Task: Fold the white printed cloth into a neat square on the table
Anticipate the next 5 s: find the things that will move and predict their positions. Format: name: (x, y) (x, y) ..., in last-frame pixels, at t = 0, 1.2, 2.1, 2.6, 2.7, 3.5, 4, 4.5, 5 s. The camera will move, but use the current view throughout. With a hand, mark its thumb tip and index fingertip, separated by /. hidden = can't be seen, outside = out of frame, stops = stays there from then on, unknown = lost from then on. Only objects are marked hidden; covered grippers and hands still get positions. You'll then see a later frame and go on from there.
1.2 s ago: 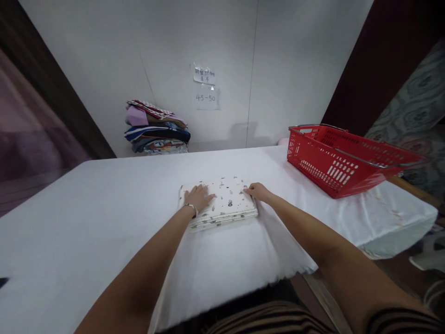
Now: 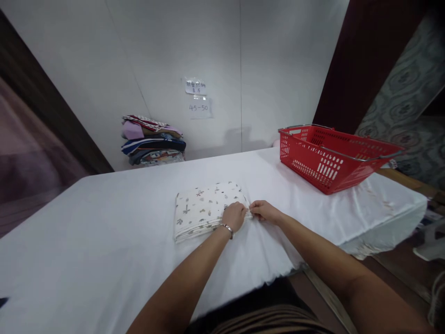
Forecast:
left hand: (246, 209)/(244, 213) (246, 211)/(245, 212) (249, 215)/(249, 214) (250, 217)/(248, 215) (249, 217)/(248, 215) (241, 213)/(241, 203) (242, 213)/(244, 205) (242, 225)/(241, 213) (191, 235)/(195, 228)
right hand: (251, 212)/(251, 211) (242, 199)/(250, 205) (238, 195)/(243, 196) (237, 191)/(240, 193) (237, 190)/(240, 191) (234, 184)/(237, 188) (232, 186)/(232, 182) (222, 201)/(222, 194) (222, 203)/(221, 196)

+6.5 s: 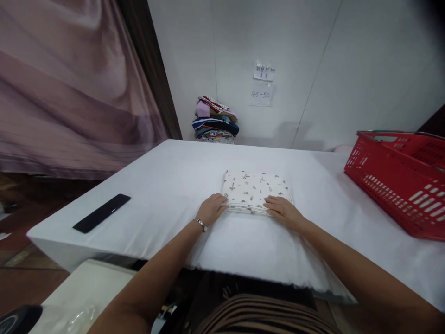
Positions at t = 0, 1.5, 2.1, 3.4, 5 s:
left hand: (227, 206)/(228, 202) (240, 203)/(243, 201) (244, 204)/(246, 206) (257, 218)/(261, 202) (230, 183)/(224, 183)
right hand: (269, 211)/(262, 205) (269, 212)/(263, 208) (269, 208)/(263, 208) (268, 198)/(271, 190) (275, 182)/(285, 175)

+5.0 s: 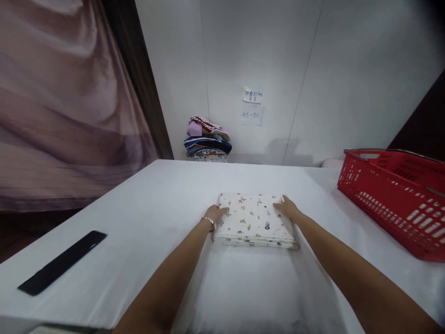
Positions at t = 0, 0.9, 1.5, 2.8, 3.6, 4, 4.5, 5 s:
white printed folded cloth: (253, 219) (256, 196) stops
left hand: (226, 208)/(220, 209) (235, 192)/(227, 188) (251, 206)/(254, 205) (255, 206)/(257, 208) (257, 209)/(258, 207) (257, 206)/(258, 209) (256, 205)/(258, 205) (259, 208)/(262, 207)
right hand: (274, 204)/(283, 196) (278, 191)/(291, 187) (281, 211)/(276, 210) (280, 211)/(275, 211) (279, 213)/(276, 212) (280, 211)/(276, 210) stops

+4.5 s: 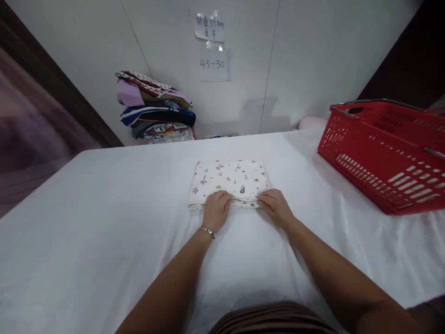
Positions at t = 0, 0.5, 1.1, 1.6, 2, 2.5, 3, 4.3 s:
left hand: (231, 200)/(234, 198) (235, 203)/(239, 199) (235, 204)/(239, 202) (235, 203)/(239, 205) (235, 203)/(239, 205) (238, 205)/(241, 204) stops
right hand: (260, 201)/(256, 200) (261, 200)/(256, 198) (262, 199)/(258, 199) (262, 201)/(257, 201) (261, 202)/(256, 203) (264, 198)/(260, 198) (267, 185)/(270, 192) (264, 189)/(270, 188)

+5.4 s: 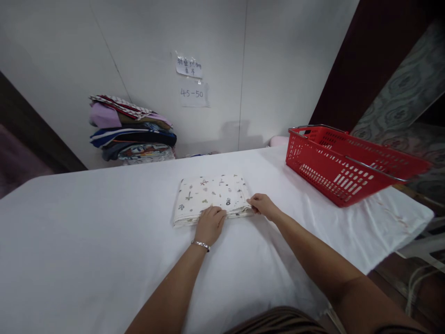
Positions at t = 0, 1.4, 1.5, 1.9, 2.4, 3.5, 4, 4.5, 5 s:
left hand: (224, 217)/(227, 215) (201, 210)/(201, 216) (184, 211)/(184, 216) (176, 226)/(172, 222) (178, 222)/(178, 218) (181, 221)/(184, 218) (177, 217)/(182, 219) (180, 227)/(181, 223) (180, 219)/(184, 216)
right hand: (248, 201)/(252, 206) (250, 217)/(245, 214) (250, 218)/(245, 214) (250, 218)/(246, 213) (250, 219)/(245, 212) (216, 214)/(213, 216) (215, 213)/(215, 218) (214, 219)/(211, 220) (215, 219)/(211, 222)

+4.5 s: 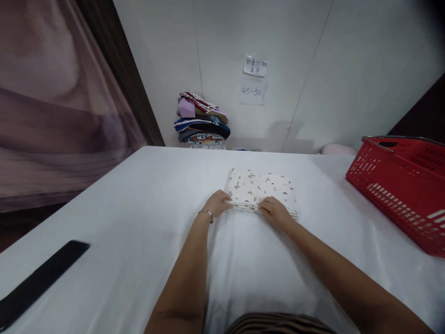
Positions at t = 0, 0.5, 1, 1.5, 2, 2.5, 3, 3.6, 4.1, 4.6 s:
left hand: (231, 205)/(231, 202) (233, 198)/(236, 197) (250, 202)/(248, 207) (252, 201)/(247, 206) (253, 202)/(247, 206) (253, 202)/(247, 206) (253, 202)/(249, 205) (274, 210)/(276, 209) (291, 209)/(290, 211) (295, 210)/(294, 212)
right hand: (262, 208)/(257, 208) (262, 208)/(257, 210) (281, 207)/(276, 209) (293, 181)/(290, 182) (288, 177)/(289, 180) (287, 179)/(288, 181) (296, 201)/(299, 200) (298, 212)/(300, 217) stops

